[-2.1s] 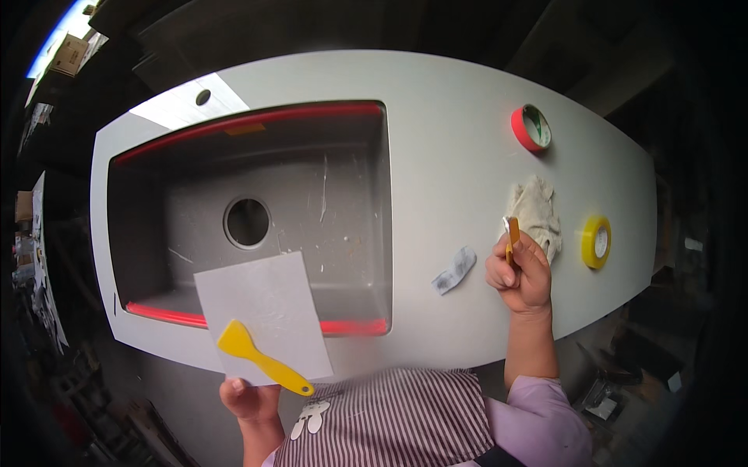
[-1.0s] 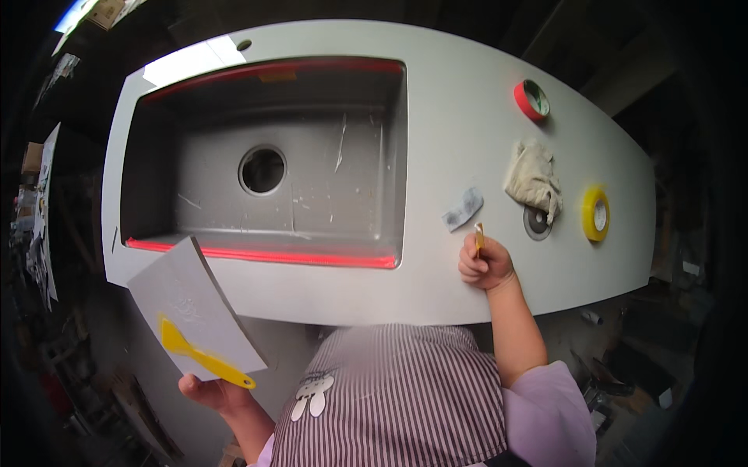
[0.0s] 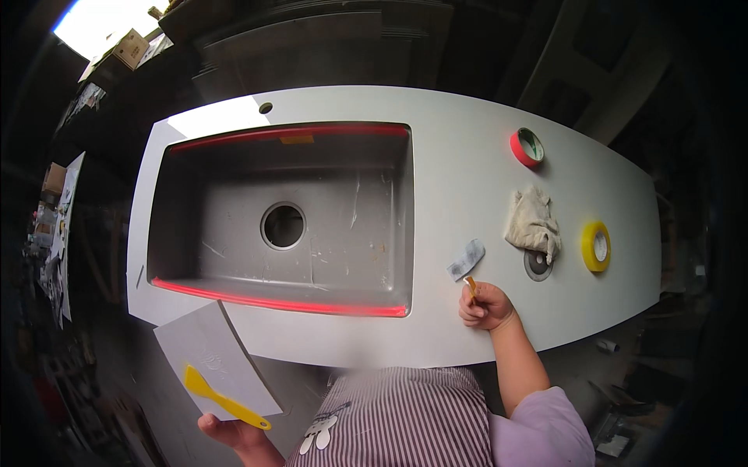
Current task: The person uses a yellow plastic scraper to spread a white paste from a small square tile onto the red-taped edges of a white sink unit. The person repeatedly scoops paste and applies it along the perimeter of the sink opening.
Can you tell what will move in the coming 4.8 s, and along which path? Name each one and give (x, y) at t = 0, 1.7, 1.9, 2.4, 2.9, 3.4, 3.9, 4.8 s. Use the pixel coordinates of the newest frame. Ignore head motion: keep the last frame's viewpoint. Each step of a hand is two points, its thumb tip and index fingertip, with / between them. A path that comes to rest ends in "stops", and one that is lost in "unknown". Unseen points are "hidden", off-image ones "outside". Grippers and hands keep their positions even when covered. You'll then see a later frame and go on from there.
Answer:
white square tile: (215, 364) (269, 284) (286, 293) (299, 275) (299, 288) (270, 346) (236, 425) (197, 425)
wide yellow plastic scraper: (221, 400) (254, 310) (271, 318) (284, 308) (287, 325) (270, 379) (252, 446) (210, 444)
narrow orange-yellow blade tool: (471, 288) (466, 266) (475, 269) (480, 258) (491, 249) (482, 221) (473, 205) (480, 347)
left hand: (209, 415)/(209, 374) (229, 306)/(235, 282) (239, 323)/(249, 292) (251, 323)/(266, 288) (256, 344)/(268, 307) (251, 400)/(249, 359) outside/(233, 437) (211, 463)/(199, 437)
right hand: (476, 289)/(468, 303) (465, 254)/(465, 274) (472, 260)/(465, 276) (474, 251)/(472, 269) (487, 245)/(482, 261) (478, 227)/(476, 238) (471, 214)/(469, 224) (480, 350)/(476, 361)

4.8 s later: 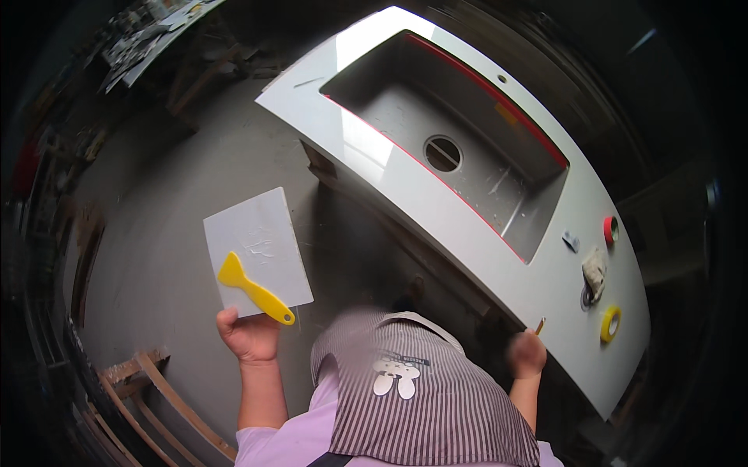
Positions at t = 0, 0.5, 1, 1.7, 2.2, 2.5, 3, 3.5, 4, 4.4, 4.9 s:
white square tile: (257, 253) (270, 243) (306, 230) (338, 232) (399, 279) (445, 305) (476, 335) (501, 363) (484, 354) (494, 342) (492, 336)
wide yellow plastic scraper: (251, 287) (258, 275) (285, 261) (310, 262) (371, 315) (418, 344) (451, 375) (483, 398) (465, 391) (475, 377) (472, 372)
narrow orange-yellow blade tool: (539, 328) (509, 360) (491, 385) (490, 382) (506, 381) (514, 387) (527, 390) (541, 357) (533, 366) (519, 378) (522, 377)
left hand: (231, 314)/(239, 271) (237, 293)/(251, 257) (262, 272)/(284, 240) (289, 268)/(312, 246) (353, 327)/(378, 298) (407, 359)/(424, 321) (441, 388)/(461, 358) (475, 410)/(493, 379) (458, 405)/(470, 376) (465, 391)/(480, 372) (467, 380)/(481, 362)
right hand: (536, 333)/(531, 339) (507, 363)/(500, 368) (493, 387)/(482, 392) (487, 394)/(479, 391) (506, 392)/(498, 385) (518, 392)/(508, 390) (528, 396)/(524, 390) (542, 371)/(544, 361) (535, 376)/(537, 367) (522, 386)/(521, 379) (523, 385)/(522, 379)

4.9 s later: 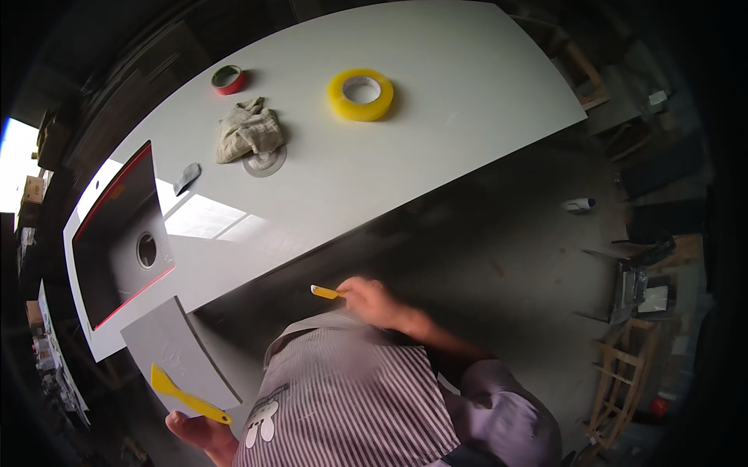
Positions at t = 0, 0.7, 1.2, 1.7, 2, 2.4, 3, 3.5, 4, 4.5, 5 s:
white square tile: (178, 360) (172, 368) (131, 325) (124, 305) (128, 303) (131, 304) (135, 296) (144, 298) (164, 348) (182, 384) (185, 396)
wide yellow plastic scraper: (185, 397) (179, 403) (131, 361) (121, 344) (125, 343) (128, 346) (121, 325) (127, 321) (166, 384) (189, 417) (194, 427)
narrow orange-yellow blade tool: (330, 293) (372, 243) (409, 215) (412, 201) (415, 204) (413, 207) (379, 241) (321, 273) (307, 296) (290, 322) (272, 335)
left hand: (170, 411)/(173, 391) (163, 415)/(164, 408) (154, 370)/(148, 370) (140, 355)/(131, 355) (139, 355)/(129, 354) (141, 354)/(130, 353) (142, 350)/(130, 349) (151, 357)/(139, 361) (160, 386)/(159, 370) (178, 430)/(180, 397) (182, 437)/(181, 410)
right hand: (346, 295)/(339, 290) (379, 256)/(375, 250) (411, 221)/(407, 217) (411, 204)/(405, 204) (417, 207)/(410, 208) (414, 207)/(408, 211) (381, 247)/(371, 247) (332, 292)/(320, 288) (326, 308)/(314, 304) (304, 329)/(297, 327) (283, 340)/(279, 339)

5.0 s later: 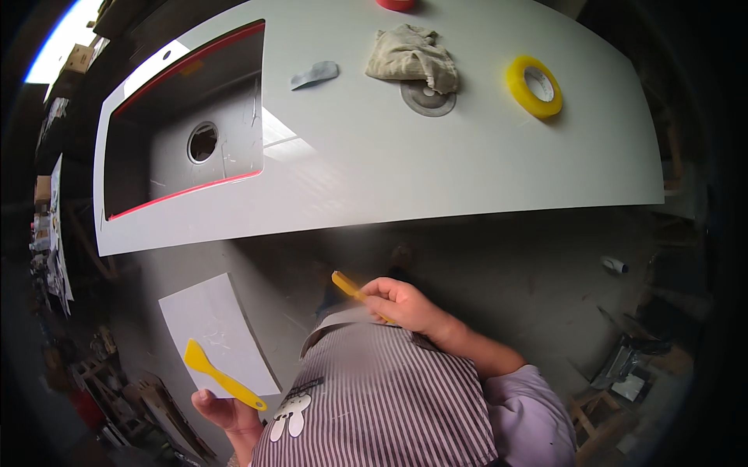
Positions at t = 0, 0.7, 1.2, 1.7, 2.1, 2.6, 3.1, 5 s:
white square tile: (217, 337) (210, 341) (220, 343) (226, 352) (224, 354) (216, 363) (216, 357) (206, 339)
wide yellow plastic scraper: (220, 377) (214, 372) (225, 377) (234, 387) (233, 387) (226, 390) (226, 380) (212, 362)
narrow orange-yellow blade tool: (353, 290) (351, 276) (435, 224) (429, 220) (451, 217) (364, 220) (236, 173) (235, 224)
left hand: (202, 389)/(206, 353) (202, 389)/(198, 351) (215, 392)/(211, 355) (223, 403)/(218, 367) (223, 404)/(213, 363) (218, 409)/(208, 372) (220, 402)/(217, 371) (203, 381)/(206, 353)
right hand: (366, 300)/(357, 295) (366, 281)/(362, 277) (447, 228)/(455, 226) (440, 223)/(451, 222) (462, 220)/(473, 220) (348, 238)/(375, 237) (238, 192)/(251, 196) (236, 227)/(243, 226)

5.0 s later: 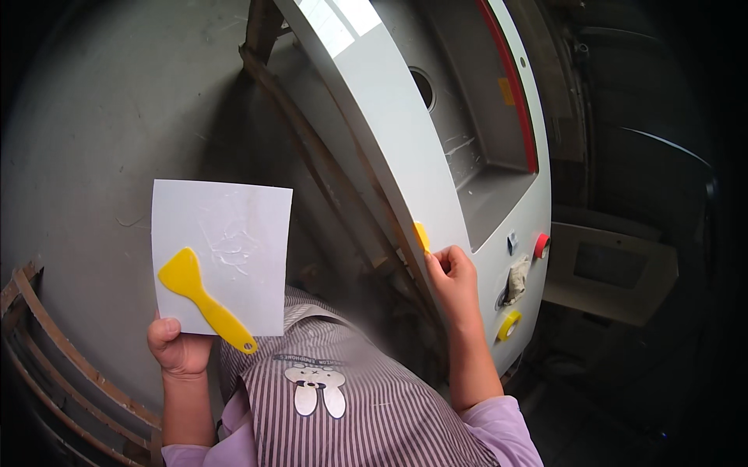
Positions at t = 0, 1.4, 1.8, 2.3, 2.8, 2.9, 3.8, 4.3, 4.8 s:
white square tile: (220, 259) (209, 268) (200, 263) (232, 268) (196, 220) (190, 201) (170, 91) (173, 103) (155, 105)
wide yellow plastic scraper: (205, 301) (198, 314) (198, 303) (247, 305) (246, 276) (269, 228) (223, 76) (259, 66) (333, 57)
narrow orange-yellow blade tool: (424, 242) (374, 316) (348, 310) (320, 287) (276, 322) (316, 254) (291, 51) (330, 59) (397, 70)
left hand: (171, 325)/(182, 264) (158, 341)/(172, 273) (173, 350)/(185, 280) (215, 347)/(217, 299) (183, 313)/(178, 247) (177, 300)/(172, 232) (140, 184)/(146, 146) (116, 171)/(136, 143) (93, 174)/(118, 139)
right hand: (428, 250)/(434, 260) (360, 335)/(375, 331) (320, 327)/(335, 318) (296, 306)/(311, 285) (286, 313)/(276, 265) (296, 271)/(289, 242) (255, 75)/(239, 90) (287, 65)/(261, 74) (356, 72)/(336, 59)

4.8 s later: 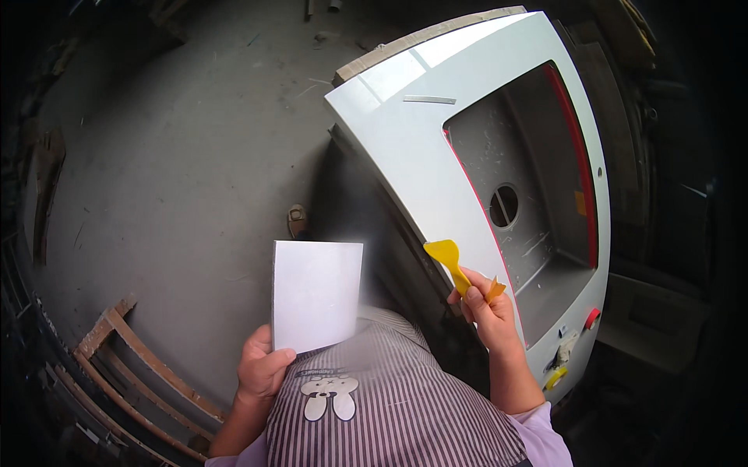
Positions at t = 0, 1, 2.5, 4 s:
white square tile: (317, 294) (307, 293) (262, 272) (230, 272)
wide yellow plastic scraper: (453, 267) (435, 235) (266, 291) (236, 291)
narrow orange-yellow blade tool: (494, 292) (451, 261) (418, 227) (393, 263)
left hand: (287, 356)/(294, 322) (281, 354)/(286, 323) (232, 334)/(245, 288) (209, 343)/(214, 291)
right hand: (468, 290)/(455, 269) (455, 268)/(446, 231) (430, 249)/(433, 246) (407, 283)/(412, 288)

